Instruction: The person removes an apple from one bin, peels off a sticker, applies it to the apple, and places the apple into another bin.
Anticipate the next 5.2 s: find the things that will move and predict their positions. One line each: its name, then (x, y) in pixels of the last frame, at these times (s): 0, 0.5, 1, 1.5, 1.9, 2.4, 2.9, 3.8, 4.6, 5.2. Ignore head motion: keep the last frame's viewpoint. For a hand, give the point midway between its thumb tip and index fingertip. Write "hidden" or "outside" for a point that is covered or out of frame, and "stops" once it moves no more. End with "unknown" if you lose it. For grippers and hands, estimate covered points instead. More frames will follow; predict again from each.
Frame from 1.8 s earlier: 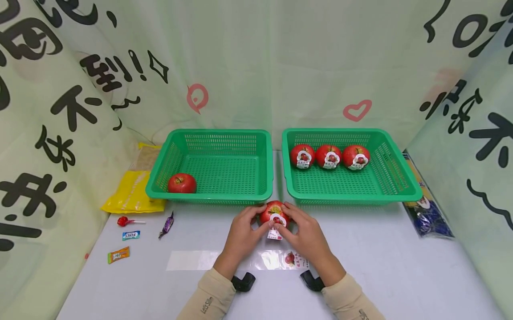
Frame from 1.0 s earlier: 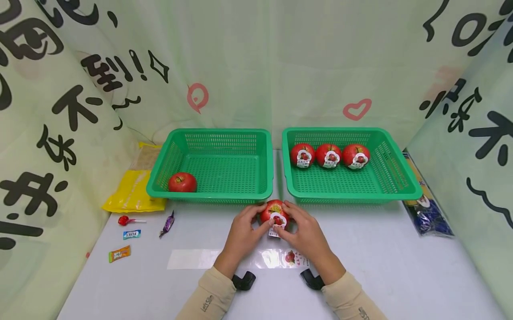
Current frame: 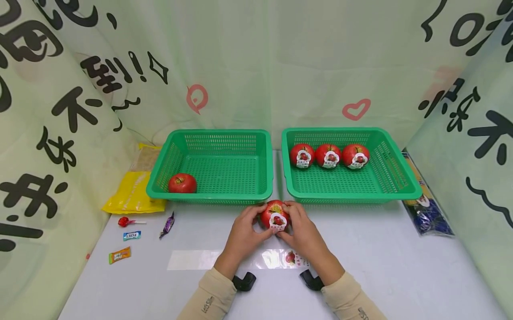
red apple: (276, 215) (275, 215) (275, 215) (275, 216) (275, 215) (275, 215) (275, 216) (276, 217) (342, 170) (305, 180)
white sticker with apple picture: (277, 222) (277, 222) (277, 223) (277, 222) (277, 222) (277, 221) (276, 222) (277, 224) (346, 180) (308, 183)
left hand: (278, 215) (276, 218) (276, 218) (278, 217) (277, 217) (277, 216) (277, 215) (277, 219) (308, 179) (305, 179)
right hand: (286, 219) (287, 219) (287, 219) (285, 218) (287, 218) (287, 216) (288, 214) (286, 219) (353, 168) (309, 175)

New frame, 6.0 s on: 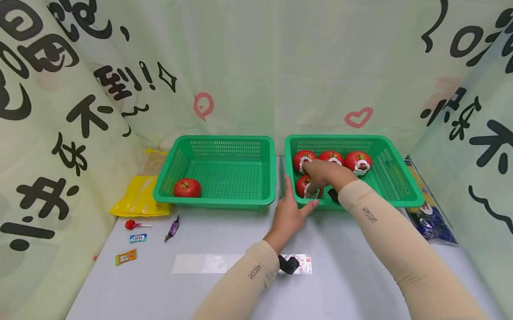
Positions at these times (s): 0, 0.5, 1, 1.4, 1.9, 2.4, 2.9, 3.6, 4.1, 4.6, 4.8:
red apple: (188, 189) (188, 189) (188, 189) (188, 189) (188, 189) (188, 189) (216, 184) (273, 226) (280, 227) (276, 227) (276, 226)
left hand: (306, 186) (266, 202) (179, 191) (178, 191) (177, 191) (177, 191) (178, 192) (176, 194) (231, 212) (255, 237) (255, 240)
right hand: (310, 185) (300, 189) (295, 226) (291, 225) (210, 183) (192, 186) (217, 183) (278, 223) (287, 224) (282, 223) (282, 223)

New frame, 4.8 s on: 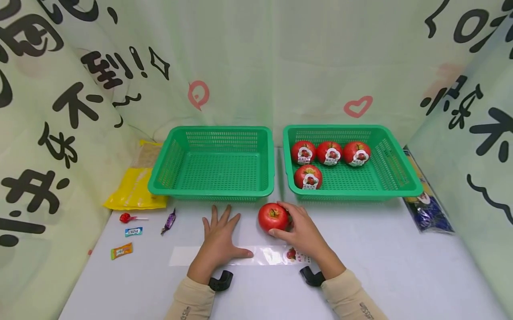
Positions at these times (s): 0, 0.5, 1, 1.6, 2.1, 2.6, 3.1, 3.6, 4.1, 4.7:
white sticker with apple picture: (297, 255) (297, 255) (293, 253) (302, 255) (306, 243) (299, 239) (277, 235) (275, 232) stops
left hand: (253, 232) (253, 231) (253, 231) (253, 232) (253, 232) (257, 234) (260, 225) (274, 213) stops
right hand: (280, 215) (298, 241) (294, 251) (301, 248) (313, 234) (306, 230) (286, 227) (285, 223) (284, 223) (284, 216)

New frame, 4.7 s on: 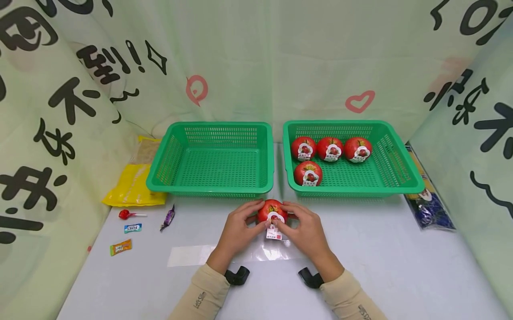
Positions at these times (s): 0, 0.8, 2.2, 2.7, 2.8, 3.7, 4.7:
red apple: (272, 213) (272, 214) (272, 215) (272, 215) (272, 215) (276, 217) (343, 164)
white sticker with apple picture: (274, 226) (274, 223) (274, 221) (275, 221) (275, 221) (277, 224) (352, 171)
left hand: (274, 211) (274, 211) (275, 216) (275, 217) (275, 216) (278, 219) (307, 173)
right hand: (284, 213) (283, 219) (285, 219) (285, 220) (285, 220) (286, 222) (352, 161)

